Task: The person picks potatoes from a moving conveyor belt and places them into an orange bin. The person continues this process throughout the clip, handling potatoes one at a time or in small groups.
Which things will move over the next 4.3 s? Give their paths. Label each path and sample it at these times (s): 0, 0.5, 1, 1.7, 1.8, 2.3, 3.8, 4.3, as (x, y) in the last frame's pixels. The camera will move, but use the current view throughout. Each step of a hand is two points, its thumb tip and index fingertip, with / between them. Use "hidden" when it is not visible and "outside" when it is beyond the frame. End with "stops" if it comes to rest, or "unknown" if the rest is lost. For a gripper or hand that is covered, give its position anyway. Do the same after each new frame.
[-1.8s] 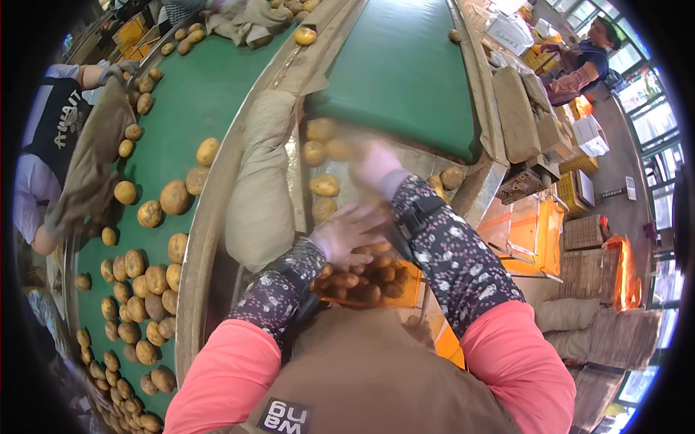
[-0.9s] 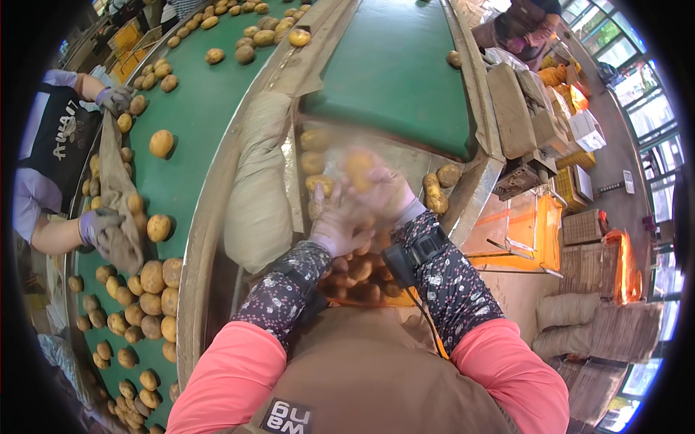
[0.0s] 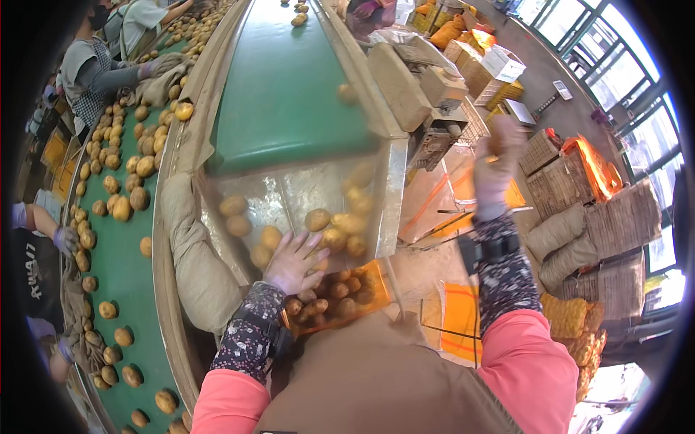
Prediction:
round brownish potato: (347, 93) (347, 93) (350, 157) (317, 235) (318, 245) hidden hidden hidden
left hand: (320, 273)/(325, 250) (321, 272)/(324, 249) (299, 247)/(282, 222) (291, 240)/(272, 219) (285, 234)/(261, 215) (302, 256)/(296, 231) (325, 303)/(326, 283) (325, 272)/(328, 252)
right hand: (482, 141)/(490, 119) (371, 181)/(369, 154) (335, 184)/(342, 155) (318, 249)/(315, 221) (318, 258)/(315, 233) (324, 277)/(316, 258) (343, 299)/(334, 271) (326, 259)/(340, 228)

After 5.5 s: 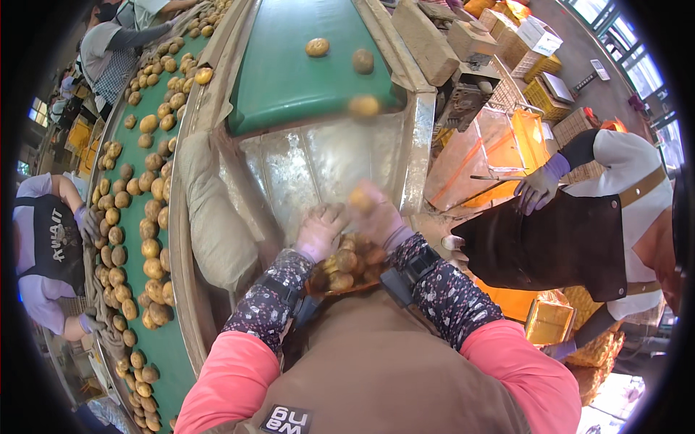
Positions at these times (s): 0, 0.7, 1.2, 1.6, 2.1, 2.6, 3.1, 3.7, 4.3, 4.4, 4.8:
orange mesh bag on wire frame: (530, 308) (530, 308) (530, 308) (530, 308) (530, 308) (530, 308) (530, 308) (494, 404) (485, 380) (484, 377) (495, 368)
handful of yellow potatoes: hidden hidden (338, 183) (341, 179) (343, 231) hidden hidden hidden hidden hidden hidden
left hand: (338, 230)/(348, 213) (344, 223)/(341, 191) (348, 209)/(313, 164) (347, 203)/(327, 151) (345, 237)/(334, 204) (361, 265)/(362, 239) (349, 236)/(364, 220) (361, 233)/(379, 217) stops
right hand: (357, 199)/(352, 197) (369, 190)/(369, 158) (350, 188)/(371, 148) (352, 189)/(341, 154) (355, 241)/(340, 205) (376, 259)/(369, 243) (400, 308)/(404, 285) (469, 386)/(470, 388) (475, 382)/(481, 377) (473, 380)/(480, 373) (464, 341)/(467, 339)

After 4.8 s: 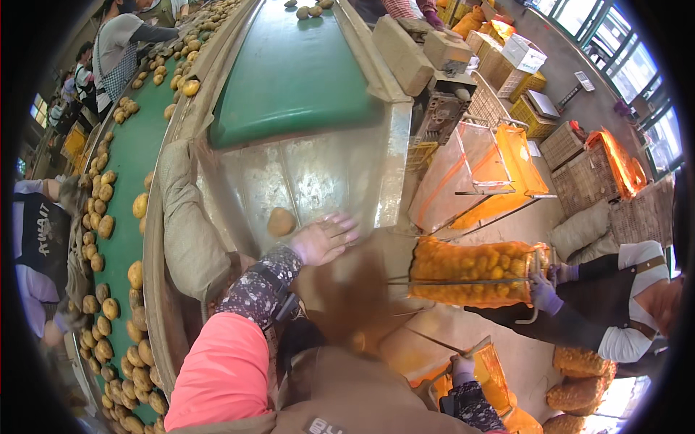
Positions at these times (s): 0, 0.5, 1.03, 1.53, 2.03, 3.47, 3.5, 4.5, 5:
orange mesh bag on wire frame: (484, 382) (449, 328) (352, 281) (336, 273) (335, 282) (321, 274) stops
left hand: (340, 248)/(356, 230) (343, 250)/(358, 234) (348, 253)/(363, 237) (349, 251)/(364, 236) (303, 248)/(317, 225) (320, 229)/(334, 212) (321, 230)/(333, 211) (313, 216)/(310, 182) (318, 217)/(318, 184)
right hand: (451, 357)/(453, 356) (392, 319)/(401, 307) (274, 301)/(275, 293) (320, 306)/(324, 289) (399, 265)/(400, 255) (329, 212)/(331, 204) (328, 212)/(328, 205) (324, 205)/(334, 199) (324, 204)/(340, 178)

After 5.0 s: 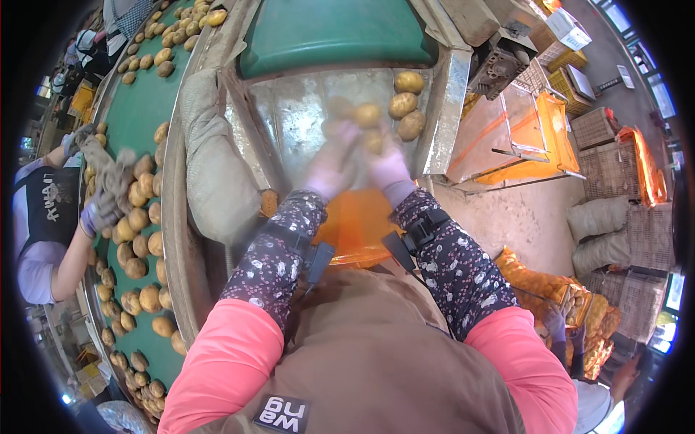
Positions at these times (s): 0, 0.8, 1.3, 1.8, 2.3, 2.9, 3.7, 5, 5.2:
oblong yellow potato: (340, 109) (340, 109) (340, 109) (340, 109) (340, 109) (340, 109) (363, 133) (369, 112) (375, 114)
left hand: (354, 161)/(357, 126) (345, 138)/(338, 108) (340, 137)/(330, 111) (347, 149)/(345, 138) (336, 169)/(343, 140) (336, 169)/(336, 134) (341, 170)/(333, 141) (358, 195)/(377, 178) (358, 194)/(378, 176)
right hand: (361, 148)/(380, 121) (349, 217)/(350, 156) (345, 208)/(350, 154) (362, 186)/(355, 143) (362, 158)/(369, 124) (361, 154)/(353, 128) (358, 141)/(369, 119) (383, 107)/(368, 106) (391, 106)/(364, 112)

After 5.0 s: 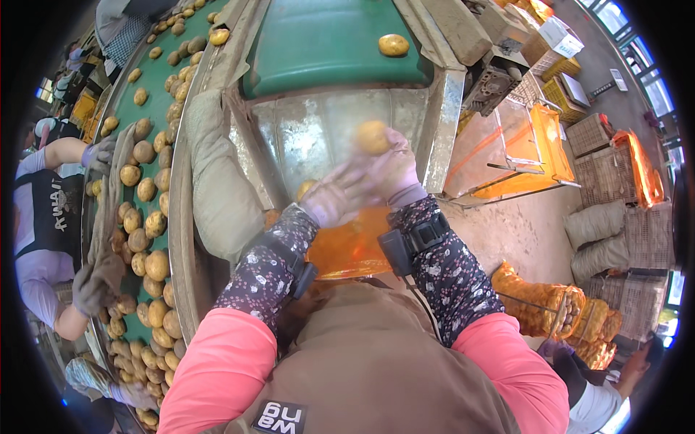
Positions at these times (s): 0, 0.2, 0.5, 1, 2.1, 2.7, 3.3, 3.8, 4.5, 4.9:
oblong yellow potato: (372, 138) (378, 140) (372, 152) (376, 157) (384, 139) (382, 135) (384, 146) (396, 136) (422, 97) hidden
left hand: (359, 215)/(378, 198) (359, 213)/(378, 196) (357, 214)/(373, 198) (359, 217)/(371, 200) (359, 217)/(378, 202) (359, 215)/(377, 201) (359, 214)/(377, 200) (359, 215)/(375, 201) (360, 215)/(381, 200) (346, 224)/(370, 204)
right hand: (383, 128)/(368, 127) (390, 127)/(364, 134) (374, 147)/(368, 127) (383, 153)/(359, 134) (359, 176)/(363, 139) (372, 165)/(361, 133) (396, 147)/(354, 140) (374, 159)/(370, 125) (407, 103)/(398, 74) (365, 176)/(369, 154)

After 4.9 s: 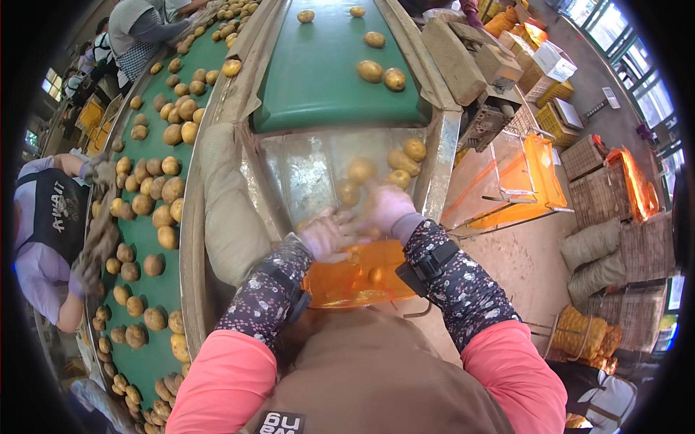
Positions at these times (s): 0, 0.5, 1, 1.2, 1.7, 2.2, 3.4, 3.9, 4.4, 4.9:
pair of yellow potatoes: hidden hidden (380, 156) (372, 151) (373, 171) (371, 178) (366, 185) (378, 181) (365, 177) hidden
right hand: (365, 211)/(369, 190) (384, 149)/(398, 118) (371, 155)/(367, 146) (369, 149)/(366, 132) (381, 153)/(352, 144) (384, 159)/(348, 150) (353, 199)/(355, 176) (401, 168)/(370, 165) (362, 166)/(356, 163) (365, 156)/(364, 143)

